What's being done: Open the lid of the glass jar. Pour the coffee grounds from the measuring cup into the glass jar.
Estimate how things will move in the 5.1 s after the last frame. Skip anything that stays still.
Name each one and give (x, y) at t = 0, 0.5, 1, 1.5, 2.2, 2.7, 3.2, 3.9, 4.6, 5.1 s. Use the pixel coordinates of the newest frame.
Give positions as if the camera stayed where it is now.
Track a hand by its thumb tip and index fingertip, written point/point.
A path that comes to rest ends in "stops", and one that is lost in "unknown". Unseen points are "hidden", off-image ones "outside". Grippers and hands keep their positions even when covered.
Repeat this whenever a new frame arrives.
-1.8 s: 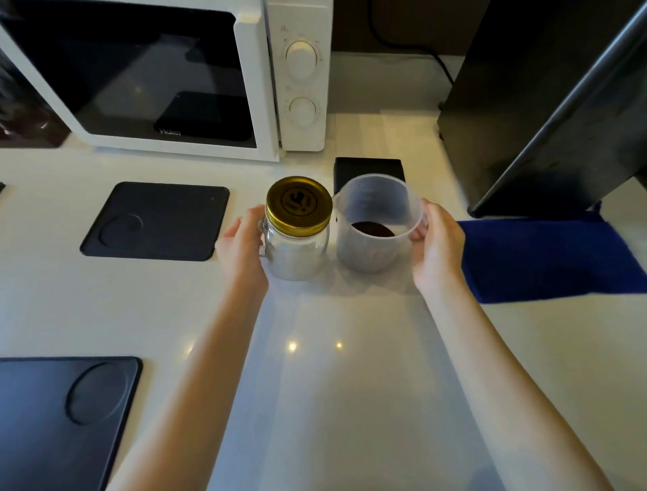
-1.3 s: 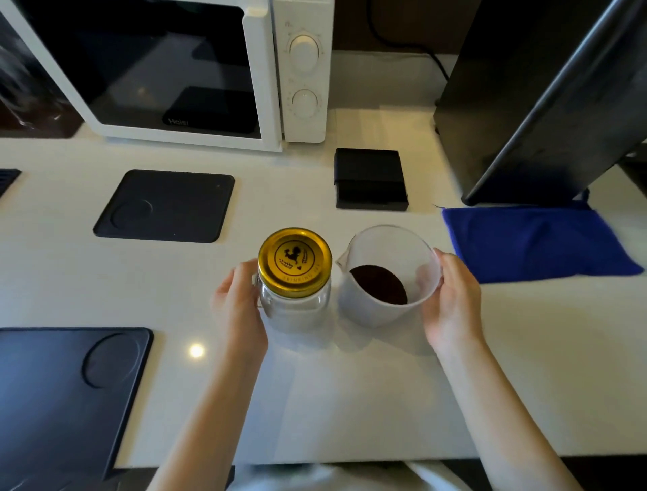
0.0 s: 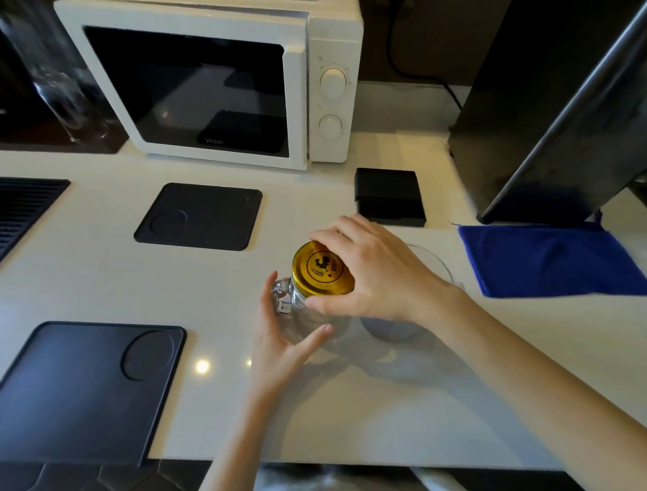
glass jar with handle: (316, 306) (324, 296) (323, 294) (322, 294) (322, 293) (323, 291) (321, 295) (361, 280) stops
gold metal jar lid: (322, 268) (368, 224) (366, 254) (371, 252) (371, 252) (371, 252) (371, 252) hidden hidden hidden
translucent plastic measuring cup: (406, 294) (406, 294) (406, 294) (406, 294) (403, 290) (423, 281) (414, 283) (448, 216) (417, 211) (406, 211)
left hand: (338, 327)/(282, 268) (335, 329)/(280, 267) (336, 329)/(284, 269) (345, 331)/(285, 270) (282, 260)/(291, 289) (288, 273)/(280, 300) (285, 276)/(280, 304) (333, 238)/(326, 278) (336, 240)/(326, 281) (335, 239)/(316, 279)
right hand: (303, 300)/(309, 235) (370, 246)/(352, 206) (370, 271)/(357, 231) (464, 235)/(451, 248) (444, 274)/(432, 284) (444, 237)/(456, 259) (437, 245)/(453, 265) (470, 157)/(480, 187) (401, 159)/(421, 167) (388, 162)/(406, 167)

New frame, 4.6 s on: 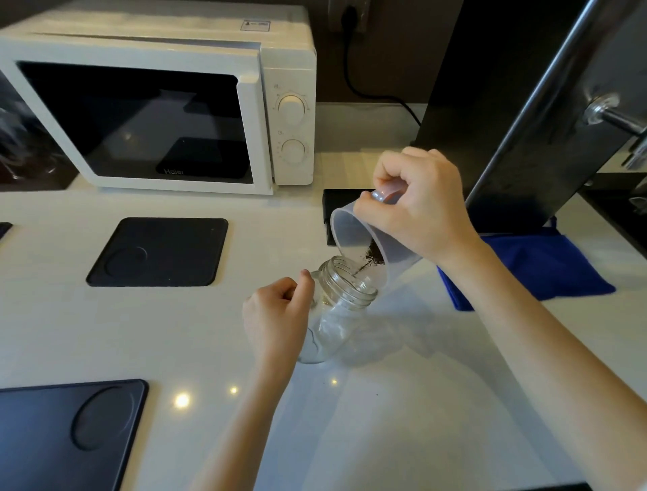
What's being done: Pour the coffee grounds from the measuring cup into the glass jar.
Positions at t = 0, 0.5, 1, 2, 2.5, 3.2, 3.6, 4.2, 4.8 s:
translucent plastic measuring cup: (379, 241) (368, 242) (371, 237) (373, 236) (370, 238) (367, 237) (366, 237) stops
right hand: (358, 190)/(379, 196) (345, 193)/(365, 196) (345, 192)/(366, 196) (347, 195)/(370, 199) (344, 194)/(367, 198) (341, 199)/(364, 201) (338, 199)/(362, 202) (329, 205)/(354, 207) (321, 203)/(347, 207)

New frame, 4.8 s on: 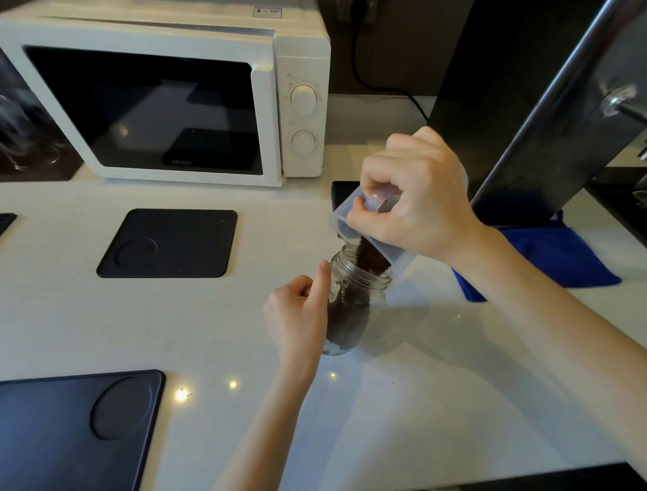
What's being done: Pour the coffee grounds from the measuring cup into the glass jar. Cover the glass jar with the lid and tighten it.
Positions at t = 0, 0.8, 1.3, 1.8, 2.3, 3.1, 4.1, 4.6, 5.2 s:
glass jar with handle: (353, 302) (355, 301) (355, 303) (334, 305) (318, 313) (315, 316) (322, 313) (323, 311) (320, 323)
gold metal jar lid: hidden hidden hidden (355, 263) (355, 263) (355, 263) (375, 237) (344, 257) (326, 288)
translucent plastic measuring cup: (387, 223) (384, 220) (387, 224) (404, 249) (402, 298) (407, 304) stops
left hand: (324, 262)/(309, 309) (327, 262)/(313, 312) (325, 264)/(310, 313) (294, 285)/(285, 311) (278, 302)/(279, 323) (257, 306)/(288, 308) (285, 314)/(278, 287) (348, 336)/(298, 288) (350, 335)/(296, 288)
right hand: (348, 191)/(373, 195) (351, 196)/(376, 201) (355, 195)/(381, 201) (441, 220)/(442, 226) (432, 285)/(450, 296) (366, 275)/(343, 236) (382, 278)/(352, 210) (358, 298)/(305, 229) (329, 325)/(291, 266)

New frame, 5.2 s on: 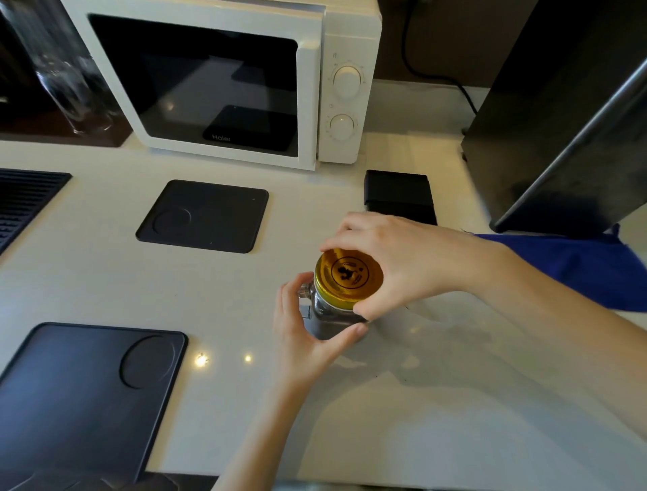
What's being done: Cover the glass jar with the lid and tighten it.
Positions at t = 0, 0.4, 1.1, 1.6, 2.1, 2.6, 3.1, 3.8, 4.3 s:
glass jar with handle: (339, 309) (337, 311) (339, 311) (339, 309) (340, 249) (342, 226) (340, 221) stops
gold metal jar lid: (349, 275) (347, 276) (350, 278) (351, 278) (348, 216) (348, 194) (345, 187) stops
translucent plastic measuring cup: (430, 309) (430, 309) (430, 309) (430, 309) (430, 309) (430, 309) (430, 309) (420, 295) (409, 227)
left hand: (368, 325)/(319, 271) (367, 324)/(319, 271) (368, 324)/(319, 272) (370, 328)/(326, 275) (363, 261)/(320, 221) (361, 230)/(322, 199) (356, 233)/(297, 187) (331, 297)/(328, 274) (331, 296)/(329, 273)
right hand: (347, 312)/(317, 249) (330, 315)/(339, 253) (340, 313)/(325, 235) (335, 319)/(331, 249) (328, 249)/(333, 194) (331, 218)/(335, 176) (360, 193)/(366, 147) (470, 268)/(459, 278) (451, 200)/(445, 202)

